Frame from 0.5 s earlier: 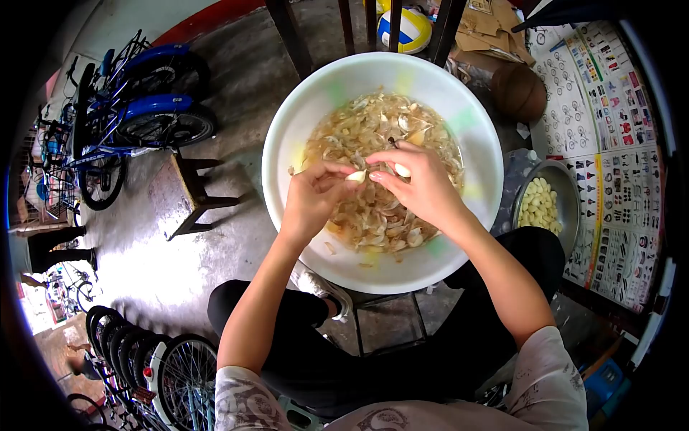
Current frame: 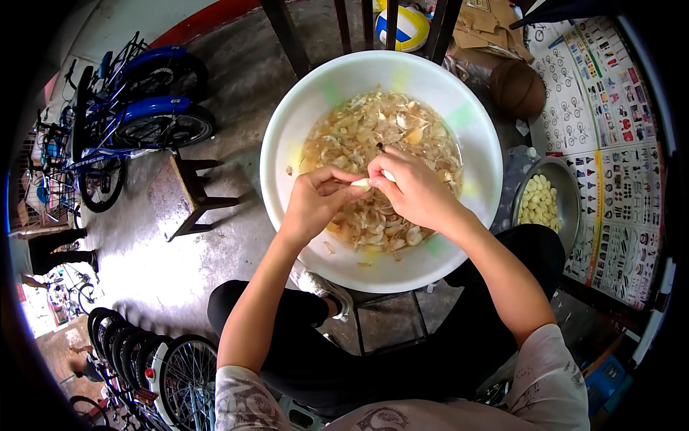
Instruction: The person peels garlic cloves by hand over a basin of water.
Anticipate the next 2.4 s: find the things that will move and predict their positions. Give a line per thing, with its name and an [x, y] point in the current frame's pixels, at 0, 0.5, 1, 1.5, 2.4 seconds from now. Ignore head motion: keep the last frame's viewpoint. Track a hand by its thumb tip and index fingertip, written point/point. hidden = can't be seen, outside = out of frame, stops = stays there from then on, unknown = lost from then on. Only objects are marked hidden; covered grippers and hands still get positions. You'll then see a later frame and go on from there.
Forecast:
pale garlic clove: [361, 183] [357, 177] [344, 163] [356, 175] [337, 166]
small dark knife: [381, 148] [379, 147] [384, 164] hidden hidden
left hand: [357, 189]/[359, 180] [353, 181]/[350, 173] [343, 171]/[341, 150] [358, 189]/[355, 170] [336, 167]/[343, 160]
right hand: [374, 180]/[378, 176] [371, 180]/[374, 175] [376, 194]/[379, 194] [365, 184]/[373, 183] [394, 209]/[396, 206]

